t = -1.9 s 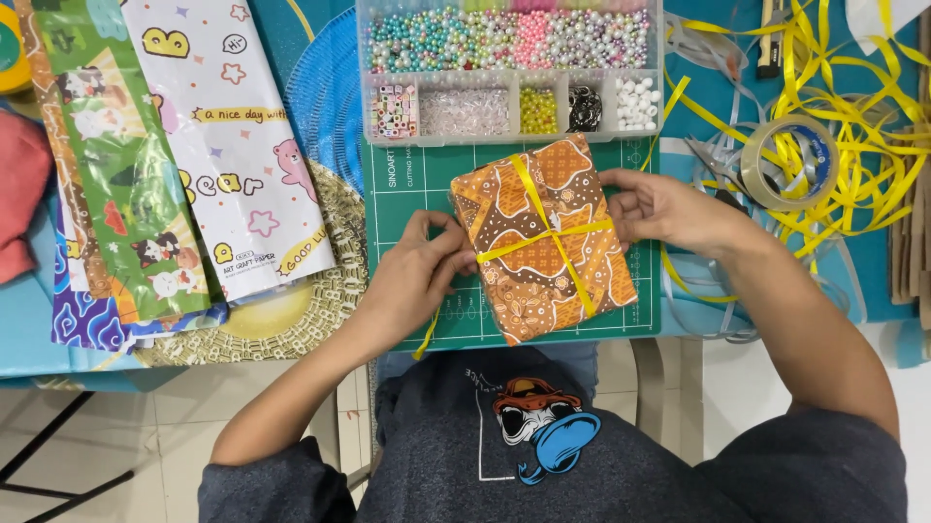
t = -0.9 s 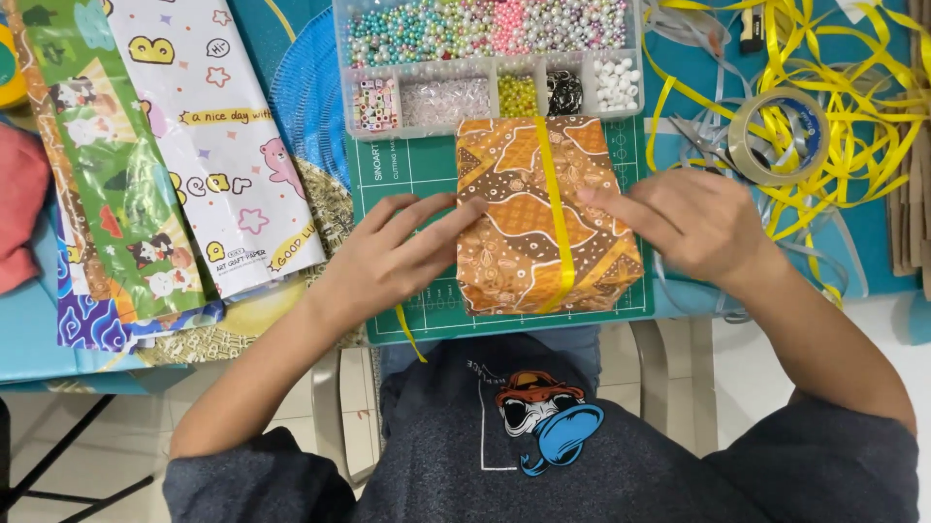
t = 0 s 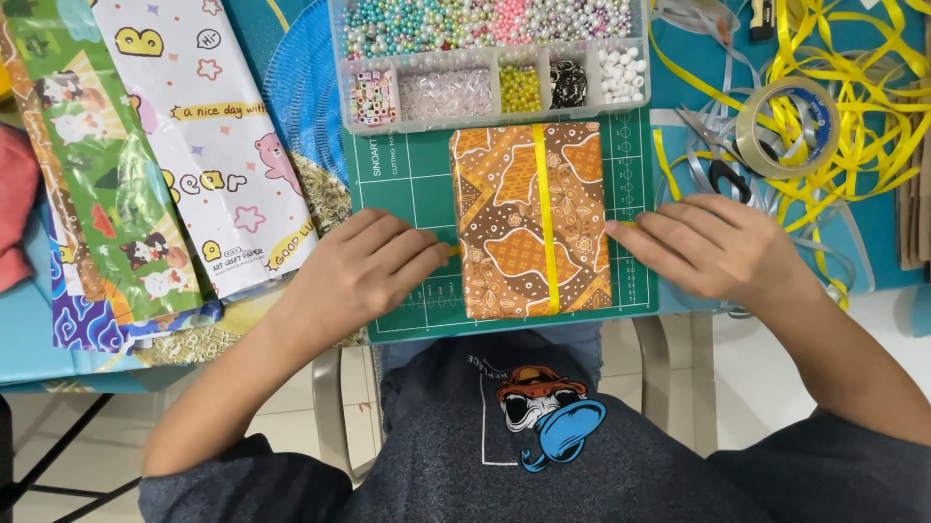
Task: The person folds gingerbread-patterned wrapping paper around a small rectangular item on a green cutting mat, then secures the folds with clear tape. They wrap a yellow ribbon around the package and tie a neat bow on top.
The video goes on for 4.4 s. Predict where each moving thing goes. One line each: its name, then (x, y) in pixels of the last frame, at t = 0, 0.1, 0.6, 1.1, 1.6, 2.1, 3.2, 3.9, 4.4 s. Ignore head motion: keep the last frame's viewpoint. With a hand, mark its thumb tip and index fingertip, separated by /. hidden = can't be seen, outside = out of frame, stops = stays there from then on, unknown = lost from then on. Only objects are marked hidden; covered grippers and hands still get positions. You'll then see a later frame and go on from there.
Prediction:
gingerbread-patterned wrapped package: (531, 221) (531, 221) (539, 219) (540, 217) (543, 220) (546, 220) (551, 222) (542, 221) (543, 221)
yellow ribbon length: (547, 221) (546, 219) (546, 220) (550, 220) (557, 222) (561, 216) (558, 205) (543, 226) (546, 215)
left hand: (432, 244)/(440, 249) (447, 244)/(450, 246) (486, 256)/(494, 235) (483, 228)/(493, 227) (534, 251)/(531, 224) (570, 230)/(567, 222) (570, 194)/(566, 142) (518, 227)/(519, 222) (530, 204)/(537, 209)
right hand: (636, 220)/(612, 226) (633, 212)/(600, 223) (614, 203)/(554, 224) (623, 219)/(563, 249) (585, 230)/(577, 212) (578, 222)/(569, 191) (549, 223)/(542, 210) (562, 231)/(541, 239) (544, 242)/(533, 239)

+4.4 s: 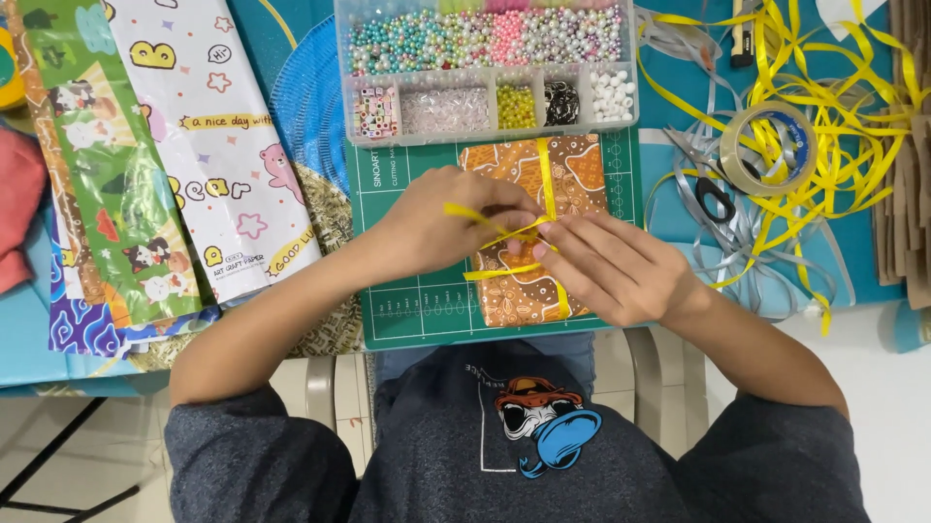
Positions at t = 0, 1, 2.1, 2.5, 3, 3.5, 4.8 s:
gingerbread-patterned wrapped package: (538, 231) (543, 227) (559, 238) (561, 237) (559, 243) stops
yellow ribbon length: (541, 225) (557, 227) (567, 234) (571, 235) (567, 242) stops
left hand: (526, 215)/(533, 220) (544, 158)/(546, 159) (522, 205)/(526, 206) (519, 214)/(515, 213) (512, 203)/(506, 206) (492, 149)/(483, 160) (574, 251)/(577, 246)
right hand: (540, 250)/(529, 247) (567, 275)/(549, 263) (604, 260)/(584, 260) (620, 251)/(606, 246) (629, 258)/(588, 251) (629, 259)/(571, 245) (625, 274)/(569, 249)

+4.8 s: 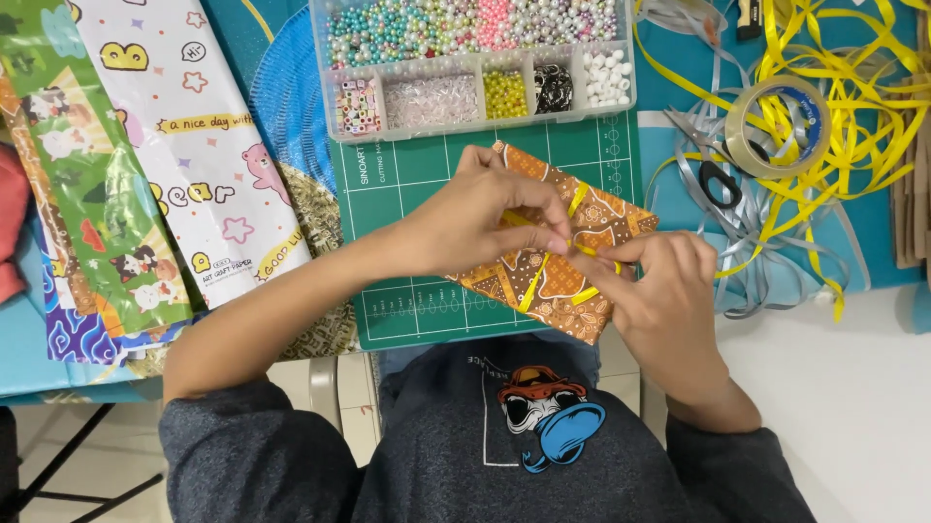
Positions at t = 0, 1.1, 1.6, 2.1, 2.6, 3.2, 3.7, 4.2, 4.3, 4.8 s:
left hand: (567, 253)/(571, 246) (559, 281)/(555, 265) (562, 247)/(557, 240) (562, 254)/(556, 246) (561, 251)/(555, 246) (567, 236)/(557, 245) (566, 240)/(558, 244) (566, 247)/(557, 246) stops
right hand: (624, 270)/(564, 247) (617, 264)/(573, 255) (639, 259)/(571, 249) (649, 259)/(577, 250) (633, 254)/(589, 254) (630, 244)/(633, 242) (612, 235)/(618, 233) (583, 250)/(576, 241) (581, 245)/(574, 239) (575, 244)/(574, 233)

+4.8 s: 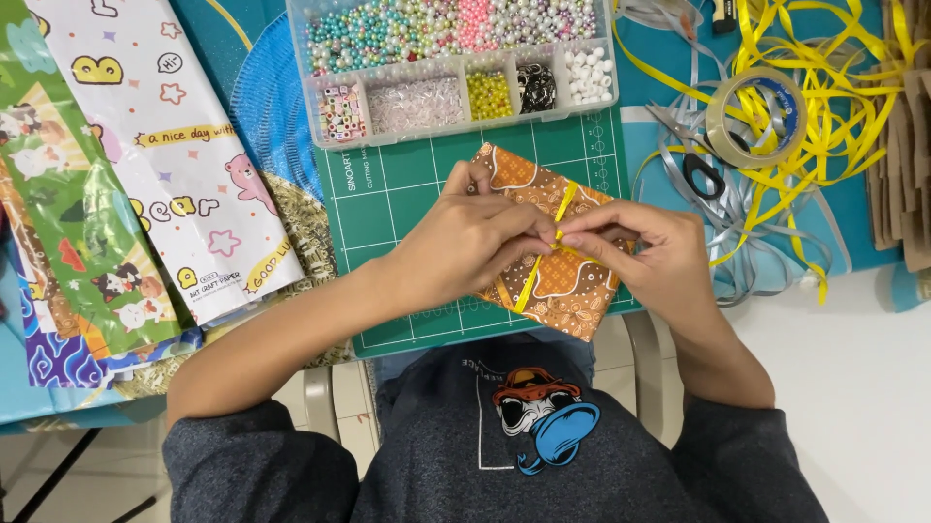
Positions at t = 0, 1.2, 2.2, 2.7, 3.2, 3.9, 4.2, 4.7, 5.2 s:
left hand: (553, 250)/(551, 241) (547, 240)/(533, 215) (546, 251)/(534, 211) (542, 235)/(539, 200) (536, 236)/(540, 193) (527, 217)/(524, 186) (515, 212)/(513, 183) (507, 219)/(512, 207) (504, 208)/(504, 219)
right hand: (565, 241)/(563, 231) (548, 250)/(546, 231) (555, 241)/(570, 255) (548, 241)/(569, 266) (550, 249)/(564, 267) (564, 253)/(577, 274) (571, 260)/(587, 283) (595, 243)/(621, 268) (598, 248)/(631, 260)

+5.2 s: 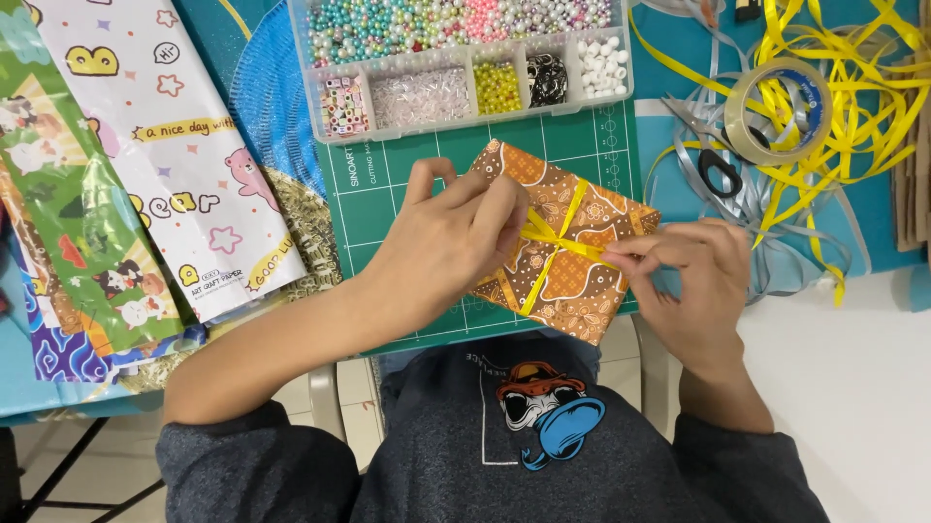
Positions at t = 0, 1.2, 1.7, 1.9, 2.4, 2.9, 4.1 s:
gingerbread-patterned wrapped package: (548, 240) (544, 238) (542, 238) (542, 238) (540, 239) (542, 242) (510, 232)
yellow ribbon length: (560, 241) (561, 240) (564, 242) (567, 241) (564, 240) (564, 240) (516, 226)
left hand: (509, 209)/(508, 222) (550, 219)/(574, 202) (547, 218)/(565, 209) (550, 220)/(566, 211) (549, 227)/(562, 206) (549, 234)/(549, 227) (420, 297)/(385, 215)
right hand: (606, 250)/(640, 264) (579, 236)/(592, 242) (593, 242)/(604, 249) (627, 243)/(629, 239) (571, 258)/(603, 242) (581, 234)/(601, 242) (633, 246)/(620, 173)

